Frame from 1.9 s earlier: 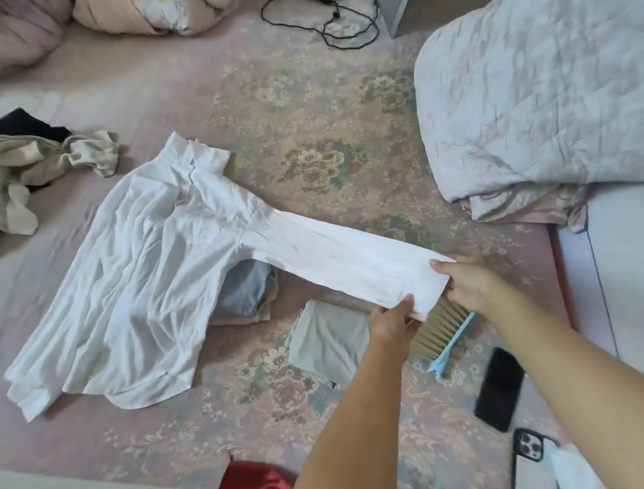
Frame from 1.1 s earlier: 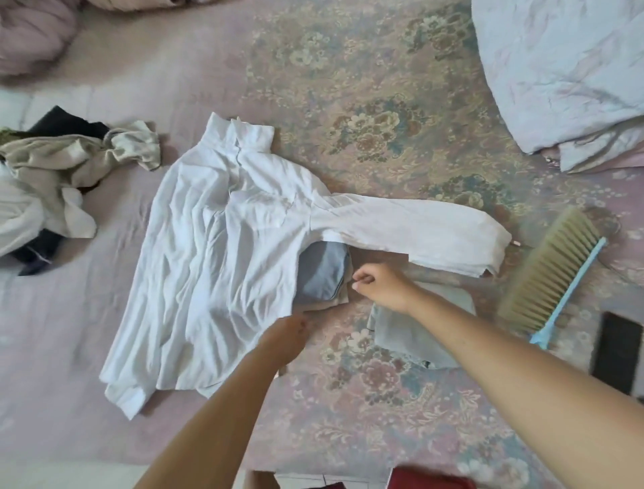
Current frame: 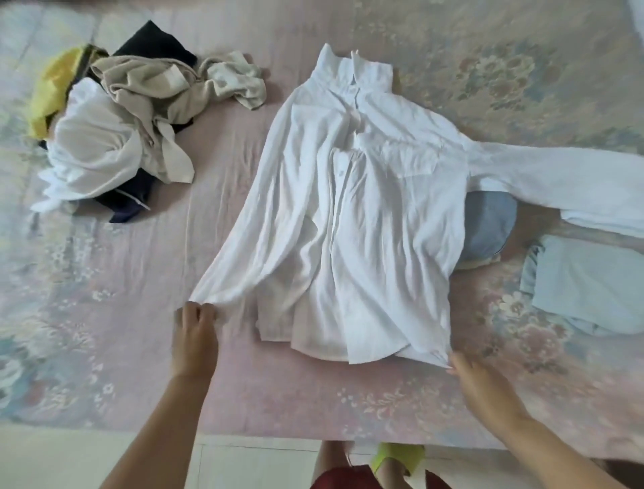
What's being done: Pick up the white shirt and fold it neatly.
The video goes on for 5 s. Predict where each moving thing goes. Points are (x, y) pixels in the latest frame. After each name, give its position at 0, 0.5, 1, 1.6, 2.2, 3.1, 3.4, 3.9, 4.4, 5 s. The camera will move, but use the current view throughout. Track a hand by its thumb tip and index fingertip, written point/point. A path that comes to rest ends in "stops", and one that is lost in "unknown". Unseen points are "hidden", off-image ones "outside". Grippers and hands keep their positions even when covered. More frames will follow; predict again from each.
white button-up shirt: (357, 217) (372, 226) (361, 250) (346, 247) (280, 234) (194, 229) (167, 228) (128, 218) (288, 199) (383, 219)
left hand: (201, 340)/(208, 326) (302, 370)/(291, 335) (225, 386)/(216, 399) (145, 325)/(137, 314) (107, 349)/(81, 284) (17, 294)/(18, 297) outside outside outside (354, 180)/(341, 155)
right hand: (461, 372)/(443, 354) (428, 360)/(430, 333) (483, 394)/(477, 373) (247, 326)/(247, 302) (172, 305)/(181, 290) (45, 303)/(72, 288) (35, 277)/(39, 280) outside outside (560, 123)/(564, 117)

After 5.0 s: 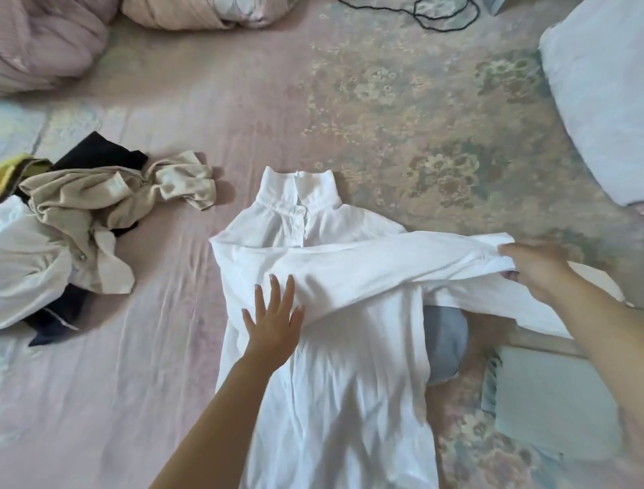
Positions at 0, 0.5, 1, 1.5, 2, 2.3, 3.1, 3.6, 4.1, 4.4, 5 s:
white button-up shirt: (327, 353) (334, 344) (343, 346) (335, 343) (340, 338) (338, 342) (333, 328) (327, 327) (339, 327) (327, 336) (307, 337)
left hand: (297, 305)/(285, 275) (337, 248)/(342, 243) (356, 228)/(372, 236) (342, 248)/(342, 262) (345, 263)/(335, 283) (337, 274)/(320, 261) (404, 308)/(400, 279) (405, 311)/(401, 279) (257, 239)/(295, 229) (214, 270)/(241, 275) (251, 293)/(240, 253)
right hand: (498, 248)/(501, 247) (427, 230)/(429, 214) (409, 276)/(386, 286) (410, 274)/(406, 271) (404, 286)/(403, 286) (410, 294)/(411, 299) (513, 304)/(508, 313) (549, 315)/(553, 313) (353, 274)/(344, 273) (300, 340)/(284, 329) (279, 255)/(284, 255)

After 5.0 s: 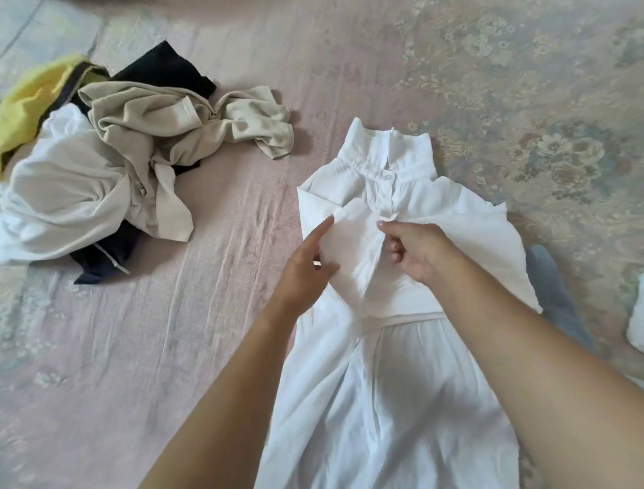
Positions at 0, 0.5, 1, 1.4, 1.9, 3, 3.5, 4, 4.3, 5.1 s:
white button-up shirt: (402, 328) (401, 322) (401, 321) (403, 323) (405, 348) (400, 353) (402, 347) (398, 350) (395, 350) (410, 369)
left hand: (334, 265)/(329, 215) (354, 275)/(331, 249) (309, 271)/(309, 272) (299, 349)/(284, 338) outside (290, 479)/outside outside outside outside (282, 346)/(305, 321)
right hand: (376, 225)/(385, 225) (360, 210)/(386, 203) (398, 259)/(400, 264) (395, 270)/(408, 272) outside/(307, 482) outside outside/(467, 479) outside outside (314, 462)/(319, 416)

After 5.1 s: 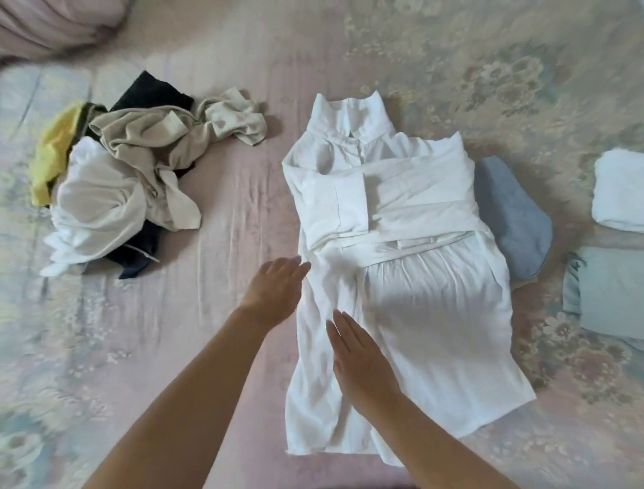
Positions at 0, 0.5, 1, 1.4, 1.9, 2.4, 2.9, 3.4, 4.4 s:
white button-up shirt: (397, 277) (391, 277) (392, 267) (435, 268) (452, 274) (454, 255) (446, 249) (441, 244) (437, 235)
left hand: (290, 283)/(304, 260) (302, 221)/(326, 216) (292, 187)/(302, 196) (448, 153)/(448, 167) (477, 168)/(495, 159) (456, 191)/(460, 160) (446, 210)/(437, 177) (442, 211)/(441, 180) (389, 141)/(389, 149)
right hand: (335, 365)/(331, 330) (307, 367)/(312, 369) (360, 401)/(352, 388) (505, 401)/(492, 390) (538, 371)/(552, 354) (479, 178)/(484, 159) (393, 129)/(411, 125) (423, 113)/(436, 114) (437, 126)/(448, 125)

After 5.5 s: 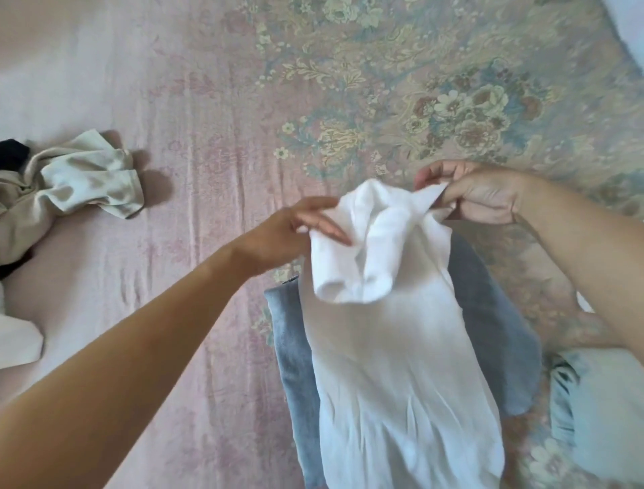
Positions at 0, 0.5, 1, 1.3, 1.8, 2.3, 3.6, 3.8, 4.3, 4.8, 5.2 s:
white button-up shirt: (392, 353) (401, 384) (400, 383) (399, 394) outside hidden outside (131, 456) (157, 377) (146, 418) (191, 403)
left hand: (325, 248)/(353, 240) (331, 295)/(370, 300) (343, 323)/(340, 291) (367, 265)/(308, 211) outside/(415, 449) unknown
right hand: (425, 207)/(410, 182) (335, 232)/(334, 221) (335, 266)/(340, 247) (351, 265)/(352, 242) outside/(543, 445) unknown

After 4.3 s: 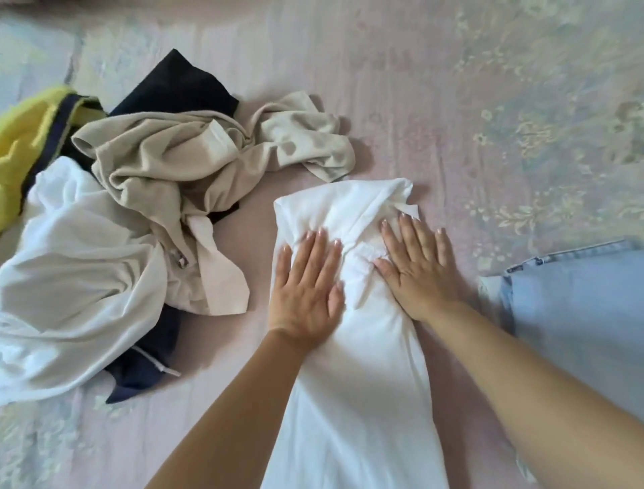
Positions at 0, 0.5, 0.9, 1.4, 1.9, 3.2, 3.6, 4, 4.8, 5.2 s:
white button-up shirt: (357, 348) (360, 388) (365, 381) (346, 435) outside outside outside outside (363, 453) (355, 453)
left hand: (336, 280)/(332, 243) (345, 305)/(329, 261) (347, 336)/(334, 290) (272, 356)/(252, 310) outside/(323, 458) (267, 384)/(257, 418) (323, 428)/(320, 372) (324, 426)/(319, 366) (301, 409)/(312, 397) outside/(326, 472)
right hand: (379, 260)/(389, 221) (382, 267)/(365, 237) (346, 247)/(340, 187) (351, 268)/(353, 255) outside/(376, 473) (417, 374)/(426, 398) (417, 365)/(422, 397) (372, 380)/(383, 322) (423, 391)/(415, 381) outside/(391, 454)

